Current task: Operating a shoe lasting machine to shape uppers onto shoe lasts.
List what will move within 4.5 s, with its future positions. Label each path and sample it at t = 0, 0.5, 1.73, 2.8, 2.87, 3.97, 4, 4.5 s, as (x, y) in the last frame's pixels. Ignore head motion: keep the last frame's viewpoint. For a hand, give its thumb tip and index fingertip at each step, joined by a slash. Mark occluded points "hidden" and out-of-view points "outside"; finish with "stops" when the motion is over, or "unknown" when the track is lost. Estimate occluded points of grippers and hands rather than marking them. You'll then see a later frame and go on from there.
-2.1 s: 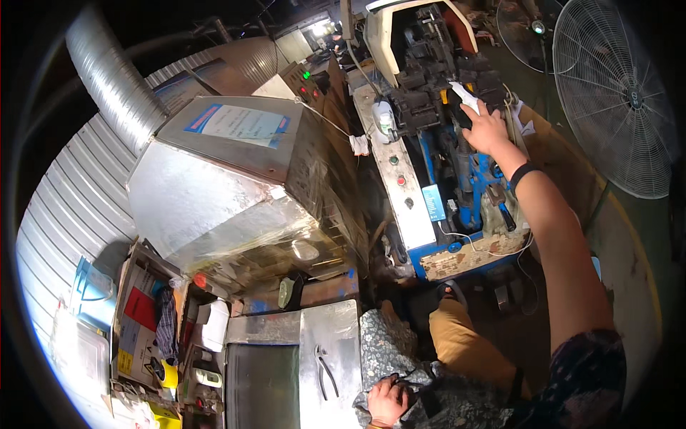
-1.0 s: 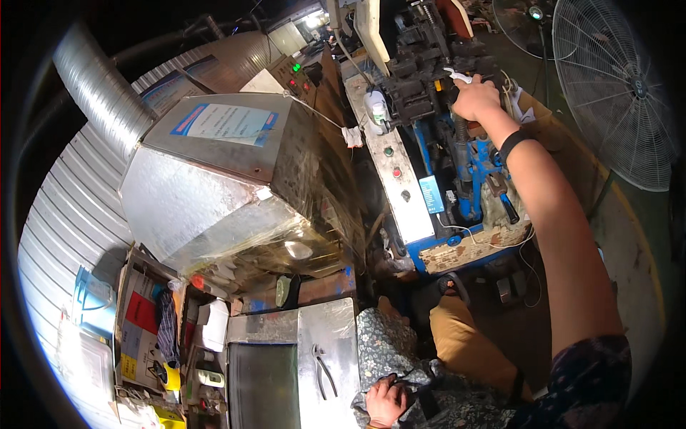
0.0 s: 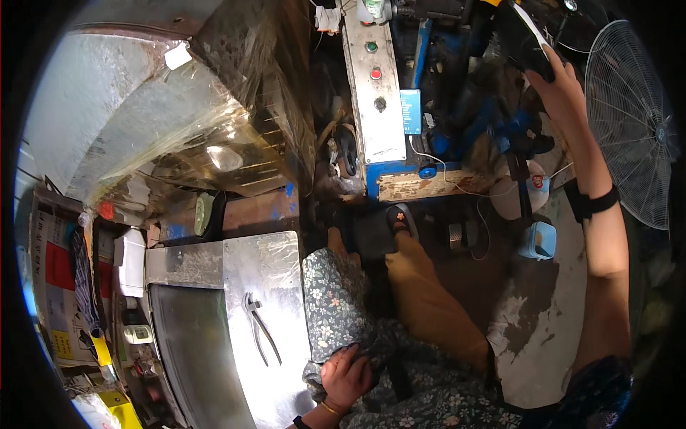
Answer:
black shoe on a green last: (527, 41) (544, 51) (297, 201) (242, 203) stops
black shoe on a green last: hidden hidden outside hidden hidden outside outside (331, 426)
left hand: (365, 366)/(364, 358) (368, 361)/(367, 357) (309, 403)/(296, 392) outside outside (343, 331)/(312, 291) (342, 332)/(311, 292) (343, 339)/(309, 311)
right hand: (530, 72)/(542, 45) (532, 98)/(550, 61) (318, 237)/(323, 202) (268, 318)/(265, 306) (280, 298)/(277, 288) (332, 290)/(327, 287) (331, 300)/(322, 290) (324, 336)/(309, 313)

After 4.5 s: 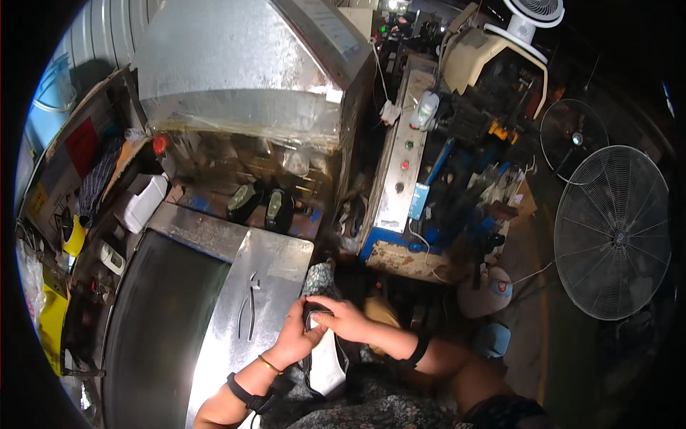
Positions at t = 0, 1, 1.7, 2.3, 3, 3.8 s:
black shoe on a green last: (324, 352) (324, 350) (306, 347) (293, 349) (524, 161) hidden
left hand: (326, 325)/(306, 296) (316, 311)/(303, 297) (294, 345)/(291, 341) (266, 308)/(293, 304) (324, 363)/(322, 352) (323, 364)/(322, 354)
right hand: (314, 315)/(308, 295) (327, 329)/(331, 316) (322, 343)/(332, 321) (317, 338)/(313, 303) (501, 183)/(506, 159) (491, 173)/(500, 156)

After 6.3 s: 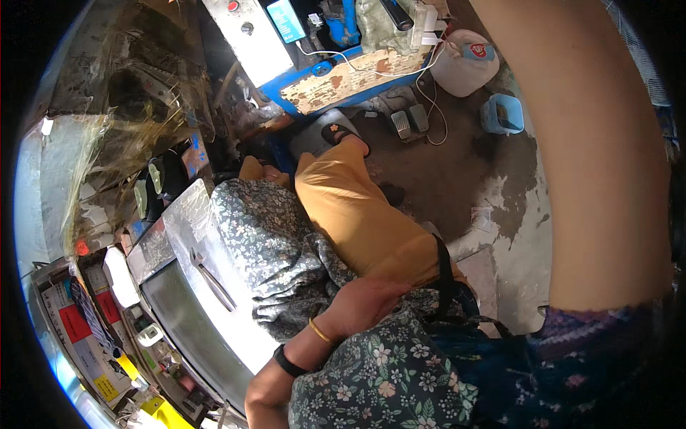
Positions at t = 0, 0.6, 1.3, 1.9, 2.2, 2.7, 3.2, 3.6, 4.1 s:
black shoe on a green last: hidden hidden outside (291, 327) (264, 325) (175, 177) (164, 178) stops
left hand: (397, 303)/(408, 289) (373, 301)/(369, 285) (293, 308)/(290, 288) (279, 315)/(263, 291) (231, 322)/(215, 319) (268, 322)/(248, 314) (261, 329)/(243, 321) (267, 306)/(254, 293) (363, 316)/(368, 306)

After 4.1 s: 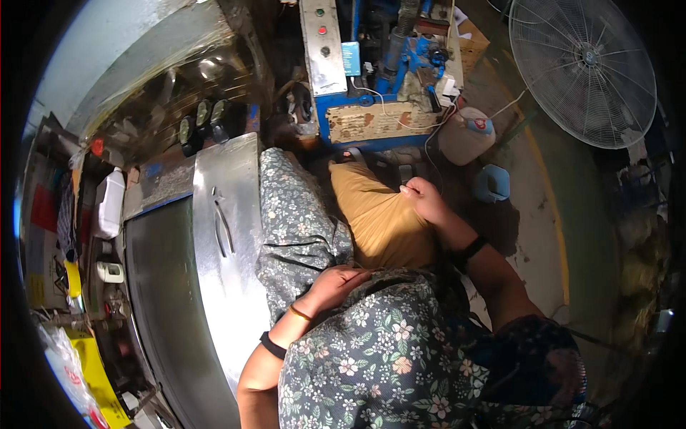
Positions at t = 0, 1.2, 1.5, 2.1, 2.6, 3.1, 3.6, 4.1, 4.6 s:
black shoe on a green last: hidden hidden hidden hidden outside outside (267, 427) (271, 204) (283, 228)
left hand: (365, 276)/(369, 275) (365, 265)/(367, 263) (364, 263)/(368, 262) (363, 264)/(367, 260) (254, 348)/(236, 340) (291, 425)/outside outside/(263, 426) (292, 243)/(228, 215) (283, 216)/(246, 204)
right hand: (400, 189)/(405, 193) (382, 225)/(385, 221) (364, 200)/(362, 191) (372, 212)/(373, 209) (382, 197)/(382, 194) (371, 203)/(371, 200) (360, 205)/(359, 199) (260, 159)/(253, 144) (271, 218)/(248, 209)

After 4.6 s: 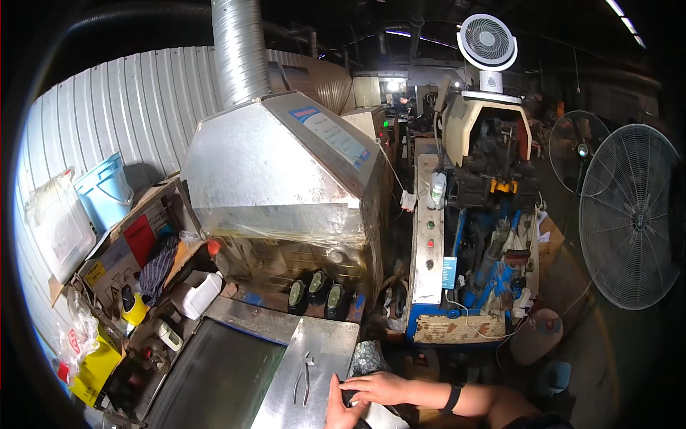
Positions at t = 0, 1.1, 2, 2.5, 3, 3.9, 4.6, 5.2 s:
black shoe on a green last: (373, 412) (364, 404) (352, 403) (358, 400) (390, 370) (505, 217) (514, 216) (504, 205)
left hand: (365, 397)/(337, 377) (357, 382)/(352, 367) (345, 371)/(337, 384) (344, 400)/(336, 408) (364, 389)/(363, 376) (375, 420)/(377, 413) (382, 417)/(383, 409) (374, 421)/(376, 413)
right hand: (355, 397)/(340, 384) (398, 378)/(390, 392) (357, 399)/(374, 384) (363, 397)/(378, 382) (395, 395)/(392, 364) (501, 240)/(501, 216) (513, 235)/(513, 215) (497, 232)/(501, 207)

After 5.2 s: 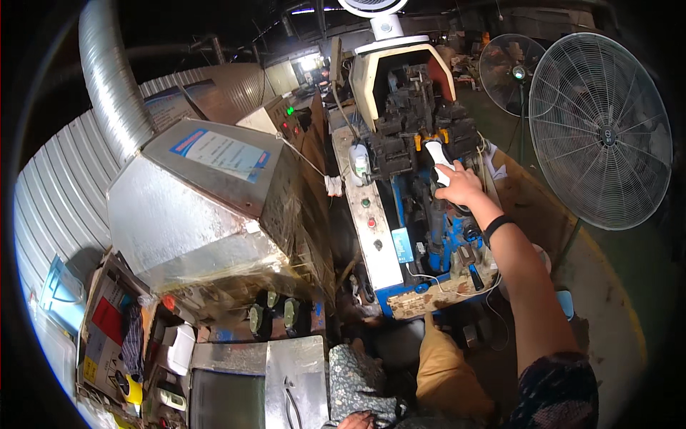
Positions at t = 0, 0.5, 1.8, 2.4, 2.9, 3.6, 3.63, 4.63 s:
black shoe on a green last: (441, 163) (436, 152) (443, 141) (440, 148) (437, 154) (357, 354) (349, 375) (241, 323)
right hand: (442, 195)/(439, 164) (436, 178)/(435, 150) (440, 159)/(444, 141) (436, 166)/(442, 156) (439, 181)/(450, 160) (386, 412)/(388, 359) (383, 419)/(378, 367) (250, 370)/(246, 360)

